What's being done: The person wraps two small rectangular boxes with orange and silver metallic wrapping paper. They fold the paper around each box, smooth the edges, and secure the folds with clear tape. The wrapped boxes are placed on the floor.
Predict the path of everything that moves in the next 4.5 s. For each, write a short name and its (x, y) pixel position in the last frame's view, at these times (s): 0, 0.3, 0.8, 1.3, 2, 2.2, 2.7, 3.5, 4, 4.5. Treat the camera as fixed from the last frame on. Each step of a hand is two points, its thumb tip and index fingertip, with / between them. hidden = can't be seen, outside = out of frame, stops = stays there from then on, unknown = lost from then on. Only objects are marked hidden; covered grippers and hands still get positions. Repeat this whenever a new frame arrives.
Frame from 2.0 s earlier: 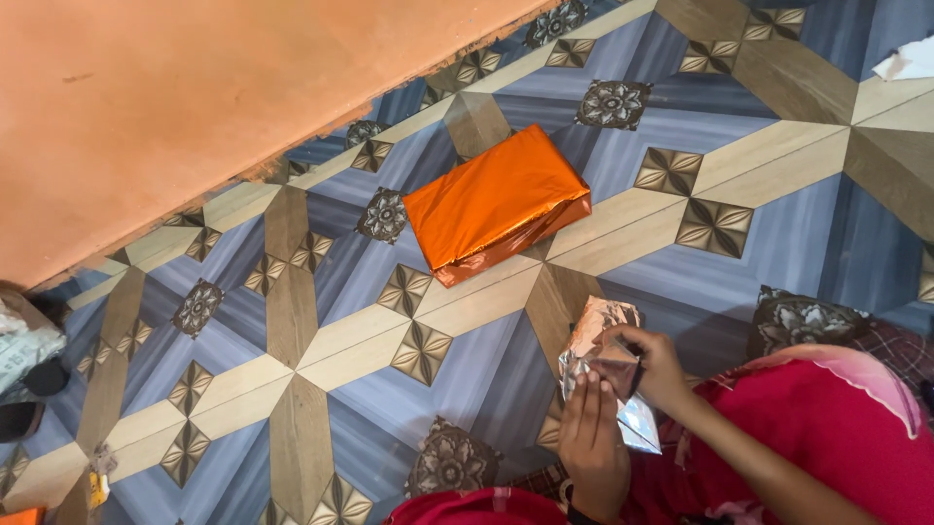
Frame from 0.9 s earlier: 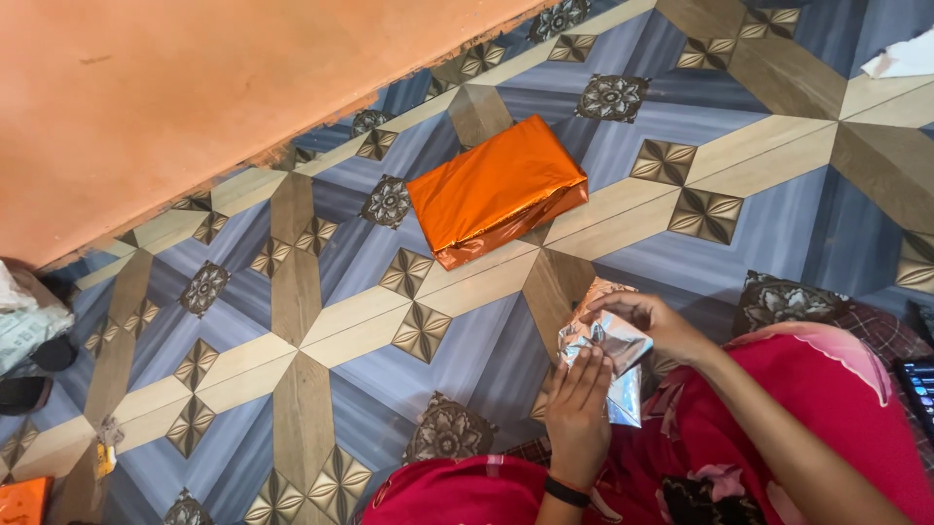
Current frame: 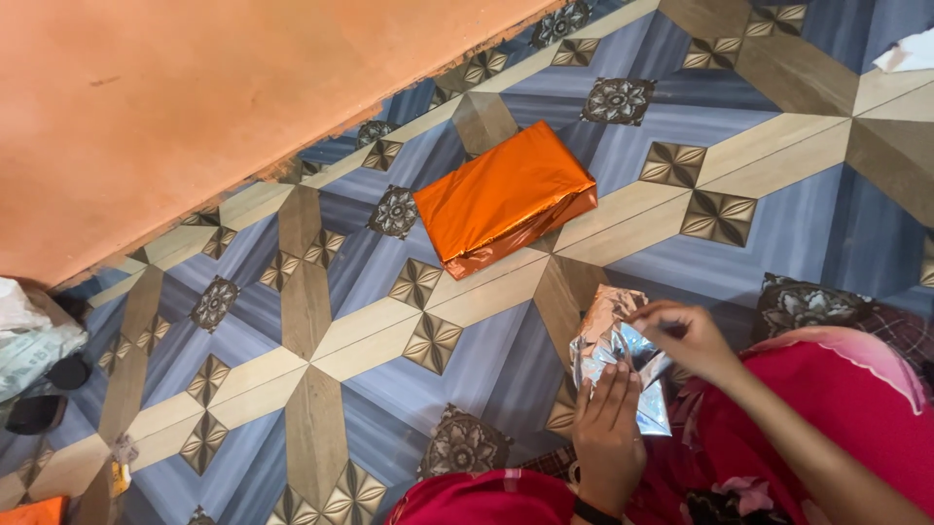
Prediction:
box wrapped in silver metallic paper: (619, 360) (605, 358) (607, 358) (607, 361) (606, 364) (601, 361) (574, 360) (568, 369) (562, 375) (558, 381)
left hand: (624, 408)/(632, 374) (628, 417)/(635, 381) (624, 411)/(629, 377) (622, 415)/(628, 382) (615, 410)/(605, 396) (604, 410)/(586, 388) (592, 402)/(543, 337) (554, 360)/(536, 339) (552, 354)/(549, 359) (549, 371)/(552, 350)
right hand: (638, 325)/(637, 331) (593, 338)/(599, 334) (616, 289)/(613, 290) (626, 319)/(616, 324) (627, 382)/(623, 345) (610, 374)/(611, 351) (600, 386)/(605, 305) (598, 384)/(590, 307) (592, 344)/(584, 349) (595, 362)/(586, 352)

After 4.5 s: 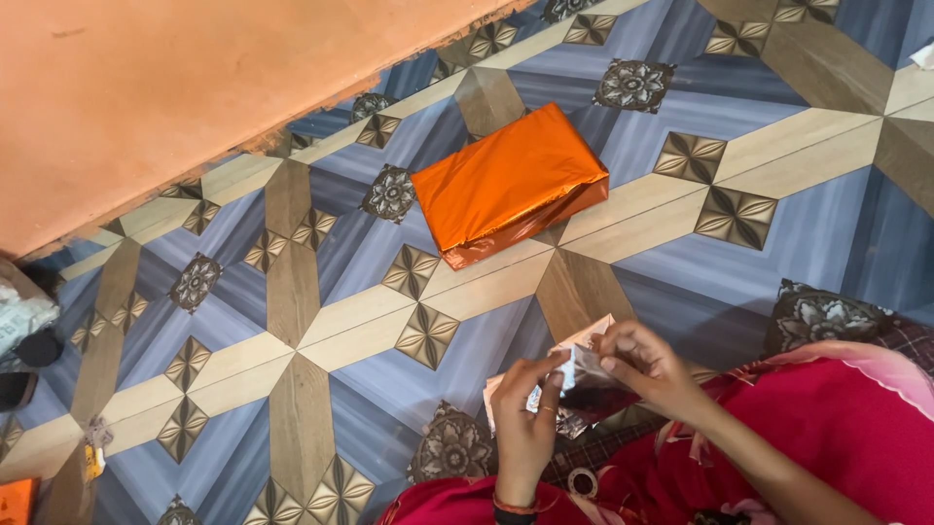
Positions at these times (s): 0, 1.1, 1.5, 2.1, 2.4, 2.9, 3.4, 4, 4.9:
left hand: (559, 377)/(563, 355) (551, 394)/(560, 375) (566, 404)/(564, 374) (549, 372)/(538, 378) (538, 361)/(530, 375) (537, 344)/(528, 353) (537, 346)/(529, 363) (529, 352)/(527, 371) (497, 340)/(498, 337)
right hand: (604, 365)/(595, 353) (595, 407)/(583, 364) (595, 418)/(582, 373) (597, 399)/(586, 366) (599, 390)/(584, 368) (588, 377)/(588, 370) (580, 384)/(590, 376) (597, 388)/(584, 343) (586, 452)/(554, 364)

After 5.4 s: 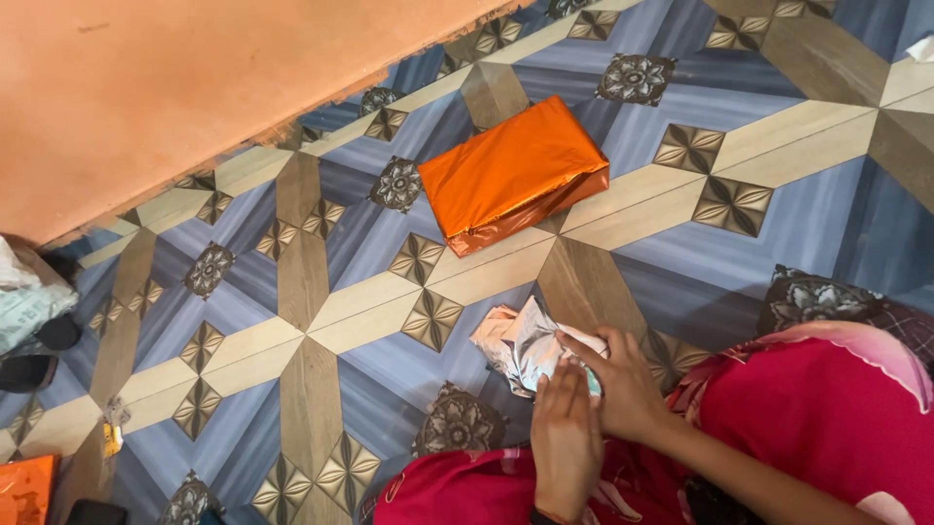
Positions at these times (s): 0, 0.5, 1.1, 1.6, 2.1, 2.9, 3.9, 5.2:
box wrapped in silver metallic paper: (540, 354) (549, 356) (551, 359) (552, 363) (553, 363) (551, 380) (551, 383) (543, 378)
left hand: (591, 398)/(580, 369) (568, 385)/(569, 347) (575, 394)/(575, 327) (523, 347)/(510, 337) (527, 333)/(508, 327) (535, 335)/(521, 318) (531, 358)/(526, 355) (523, 337)/(520, 340)
right hand: (574, 394)/(560, 334) (570, 415)/(588, 323) (568, 424)/(574, 351) (570, 426)/(565, 355) (576, 431)/(566, 356) (597, 435)/(572, 368) (591, 437)/(563, 373) (576, 433)/(556, 365)

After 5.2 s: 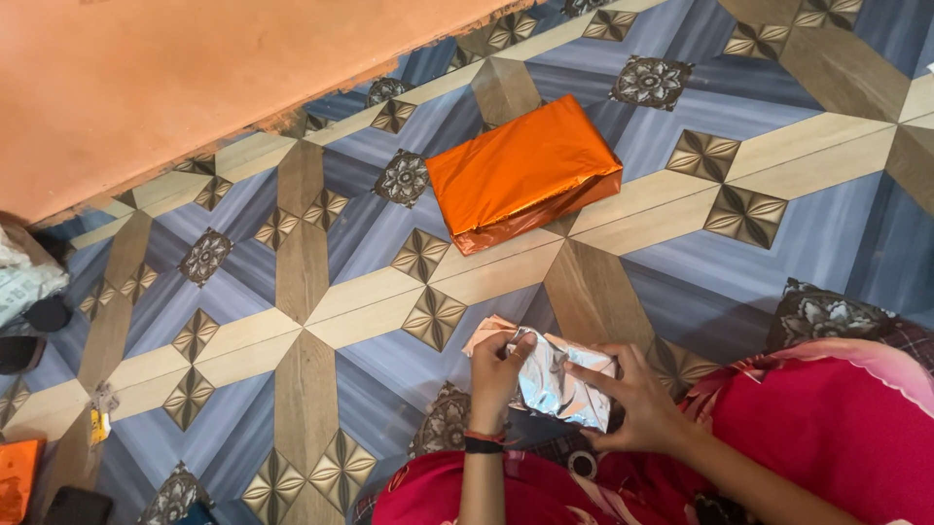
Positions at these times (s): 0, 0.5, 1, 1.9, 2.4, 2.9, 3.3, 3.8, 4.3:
left hand: (534, 337)/(531, 341) (538, 331)/(528, 348) (545, 360)/(525, 367) (555, 383)/(554, 367) (513, 344)/(511, 342) (535, 332)/(521, 343) (519, 336)/(517, 335) (533, 361)/(536, 351) (536, 343)/(523, 348)
right hand: (585, 438)/(568, 368) (584, 440)/(568, 370) (582, 442)/(567, 369) (579, 436)/(573, 369) (575, 434)/(565, 366) (580, 447)/(563, 379) (583, 449)/(560, 383) stops

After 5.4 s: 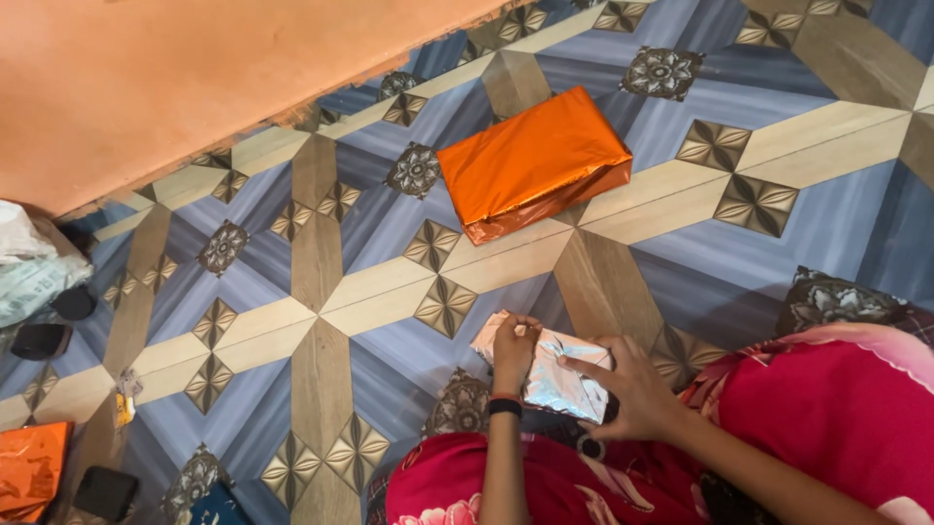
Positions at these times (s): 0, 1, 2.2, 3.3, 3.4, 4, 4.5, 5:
box wrapped in silver metallic paper: (555, 372) (557, 371) (571, 304) (559, 312) stops
left hand: (539, 325)/(536, 326) (540, 329)/(543, 325) (612, 346)/(602, 341) (617, 350)/(610, 349) (617, 351)/(611, 350) (608, 343)/(597, 348) (580, 333)/(570, 339) (599, 354)/(589, 357)
right hand: (584, 425)/(562, 359) (601, 435)/(554, 332) (620, 385)/(637, 334) (633, 354)/(624, 336) (631, 353)/(625, 341) (622, 343)/(625, 322) (614, 343)/(622, 330) (609, 350)/(617, 333)

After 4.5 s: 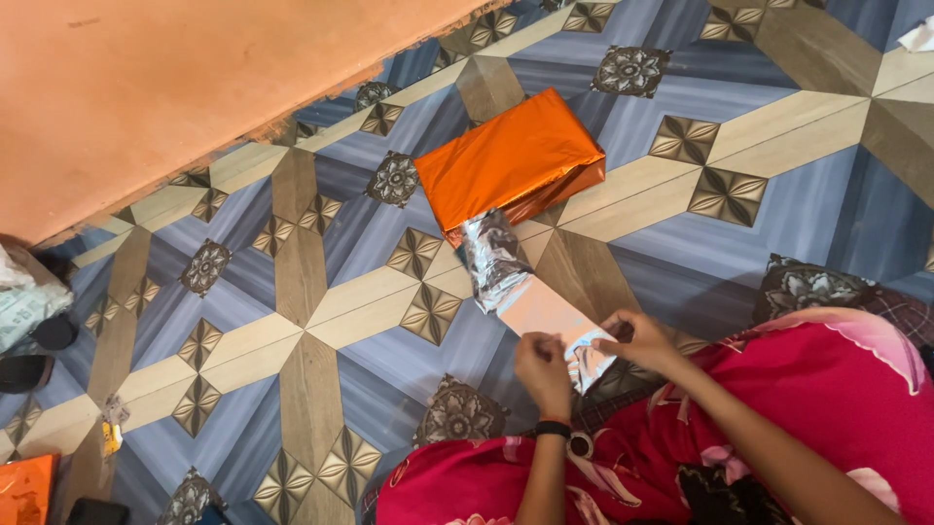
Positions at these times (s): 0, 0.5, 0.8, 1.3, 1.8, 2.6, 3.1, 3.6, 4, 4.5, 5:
box wrapped in silver metallic paper: (540, 311) (538, 314) (544, 317) (566, 313) (563, 329) (603, 389) (645, 317) (660, 323) (618, 418) (609, 347) (627, 299)
small roll of clear tape: (579, 445) (579, 445) (579, 445) (579, 445) (579, 445) hidden hidden (556, 399) (548, 395) (525, 369) (472, 371)
left hand: (560, 336)/(550, 342) (579, 356)/(569, 359) (581, 354)/(533, 343) (585, 362)/(547, 354) (545, 351)/(567, 352) (563, 382)/(591, 392) (576, 425)/(573, 419) (545, 394)/(543, 387) (539, 389)/(534, 361) (535, 381)/(520, 368) (469, 380)/(469, 375)
right hand: (595, 344)/(603, 331) (590, 351)/(598, 334) (605, 332)/(606, 337) (615, 324)/(612, 332) (634, 377)/(614, 317) (617, 472)/(598, 391) (639, 371)/(688, 281) (654, 377)/(714, 272) (657, 511)/(615, 413) (614, 427)/(592, 382) (683, 295)/(679, 274)

